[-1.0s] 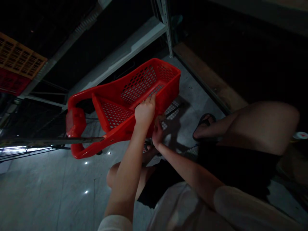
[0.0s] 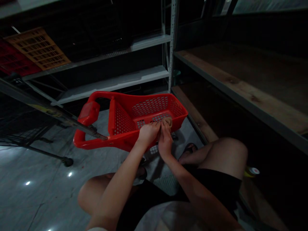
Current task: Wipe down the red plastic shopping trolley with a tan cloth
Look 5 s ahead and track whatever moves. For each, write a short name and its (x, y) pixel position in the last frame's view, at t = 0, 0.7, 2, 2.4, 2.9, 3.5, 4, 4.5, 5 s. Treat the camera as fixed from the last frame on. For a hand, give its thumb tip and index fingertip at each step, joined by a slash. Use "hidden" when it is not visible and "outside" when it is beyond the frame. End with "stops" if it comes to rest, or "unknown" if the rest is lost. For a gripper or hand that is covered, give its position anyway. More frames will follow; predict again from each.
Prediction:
red plastic shopping trolley: (132, 119) (137, 120) (125, 109) (125, 110) (125, 108) (127, 105) (130, 102) (133, 108) (136, 110)
tan cloth: (167, 123) (182, 134) (148, 145) (164, 139) (163, 127) (160, 138) (145, 147) (165, 138) (171, 144)
left hand: (158, 127)/(159, 125) (156, 135)/(164, 130) (135, 128)/(135, 132) (138, 127)/(136, 132) (131, 124)/(132, 127) (141, 142)/(136, 144) (140, 138)/(136, 141) (148, 150)/(140, 154) (153, 159)/(146, 161)
right hand: (164, 132)/(162, 120) (184, 132)/(178, 125) (148, 140)/(149, 137) (165, 134)/(158, 134) (164, 124)/(157, 123) (157, 131)/(152, 131) (143, 137)/(143, 136) (167, 136)/(164, 138) (154, 154)/(155, 155)

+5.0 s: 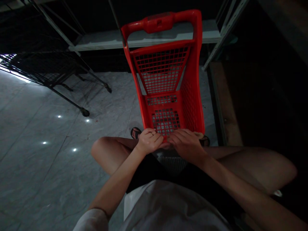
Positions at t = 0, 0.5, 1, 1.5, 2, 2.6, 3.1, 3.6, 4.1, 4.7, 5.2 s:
red plastic shopping trolley: (165, 80) (164, 82) (164, 79) (165, 73) (168, 69) (177, 64) (185, 66) (185, 64) (183, 63) (184, 65) (185, 68)
tan cloth: (196, 136) (186, 136) (182, 127) (178, 119) (178, 117) (179, 115) (193, 112) (198, 91) (192, 89) (182, 87) (190, 91)
left hand: (168, 142)/(159, 141) (165, 146)/(152, 142) (162, 139)/(151, 136) (166, 118)/(162, 116) (165, 110)/(161, 110) (169, 110)/(163, 111) (172, 113)/(165, 115) (169, 112)/(162, 115) (189, 118)/(179, 115) (167, 113)/(163, 112) (172, 117)/(165, 116)
right hand: (171, 139)/(172, 139) (194, 138)/(186, 135) (185, 131)/(179, 127) (178, 116)/(177, 112) (179, 112)/(177, 109) (178, 116)/(176, 109) (195, 117)/(191, 112) (201, 86)/(197, 87) (195, 85)/(189, 85) (184, 89)/(180, 90) (192, 90)/(189, 89)

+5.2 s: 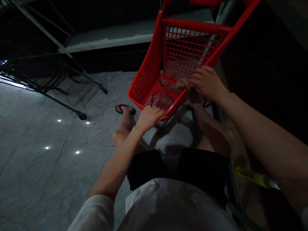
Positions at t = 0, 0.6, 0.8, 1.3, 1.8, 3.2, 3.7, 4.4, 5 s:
red plastic shopping trolley: (178, 63) (180, 64) (178, 66) (176, 63) (176, 65) (164, 68) (165, 68) (182, 66) (189, 67)
tan cloth: (185, 87) (172, 106) (188, 88) (199, 68) (176, 94) (175, 81) (184, 85) (178, 98) (176, 96)
left hand: (168, 116)/(160, 115) (167, 120)/(160, 119) (164, 125)/(157, 125) (163, 122)/(157, 122) (171, 103)/(170, 103) (145, 104)/(142, 103) (136, 104)/(133, 106) (157, 106)/(153, 106) (157, 107)/(154, 107)
right hand: (187, 86)/(184, 85) (173, 106)/(170, 106) (189, 88)/(187, 90) (198, 72)/(193, 71) (177, 96)/(172, 95) (172, 83)/(174, 82) (184, 76)/(180, 79) (182, 92)/(175, 90) (185, 97)/(176, 86)

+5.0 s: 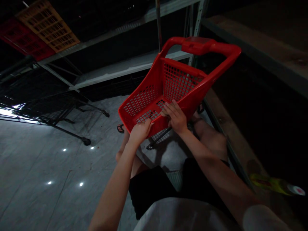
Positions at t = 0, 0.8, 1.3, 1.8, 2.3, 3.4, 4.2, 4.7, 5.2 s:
red plastic shopping trolley: (171, 89) (167, 91) (161, 86) (160, 75) (163, 72) (166, 69) (167, 70) (165, 69) (165, 70)
tan cloth: (166, 112) (181, 97) (171, 103) (163, 93) (165, 83) (177, 95) (166, 89) (169, 90) (171, 107)
left hand: (152, 124)/(149, 124) (147, 125)/(145, 127) (140, 115)/(139, 115) (161, 96)/(158, 82) (163, 85)/(164, 77) (172, 96)/(172, 92) (171, 95)/(180, 92) (174, 94)/(180, 93) (175, 111)/(176, 112)
right hand: (173, 112)/(164, 104) (178, 114)/(176, 104) (170, 96)/(168, 94) (158, 87)/(160, 83) (173, 70)/(178, 68) (176, 65)/(175, 73) (184, 65)/(182, 68) stops

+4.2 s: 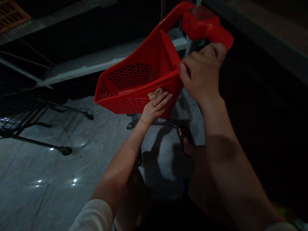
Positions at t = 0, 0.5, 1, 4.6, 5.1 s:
red plastic shopping trolley: (156, 71) (153, 70) (152, 71) hidden (156, 82)
tan cloth: (156, 96) (160, 97) (163, 115) (155, 94) (161, 94)
left hand: (163, 105)/(174, 100) (166, 103)/(174, 101) (167, 120)/(169, 121) (163, 100)/(156, 91) (161, 103)/(163, 96)

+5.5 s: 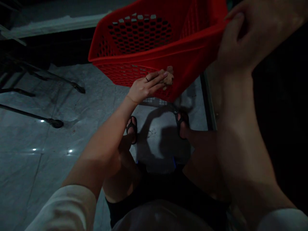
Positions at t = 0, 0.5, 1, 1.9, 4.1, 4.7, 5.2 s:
red plastic shopping trolley: (172, 42) (166, 44) (162, 45) (180, 37) (199, 24) (198, 28) (192, 39)
tan cloth: (167, 78) (118, 75) (125, 72) (141, 62) (165, 66) (198, 77) (154, 94)
left hand: (158, 87)/(164, 85) (117, 83)/(120, 79) (129, 75)/(125, 69) (142, 71)/(141, 61) (157, 74)/(162, 64) (147, 61)/(145, 55) (146, 75)/(142, 77)

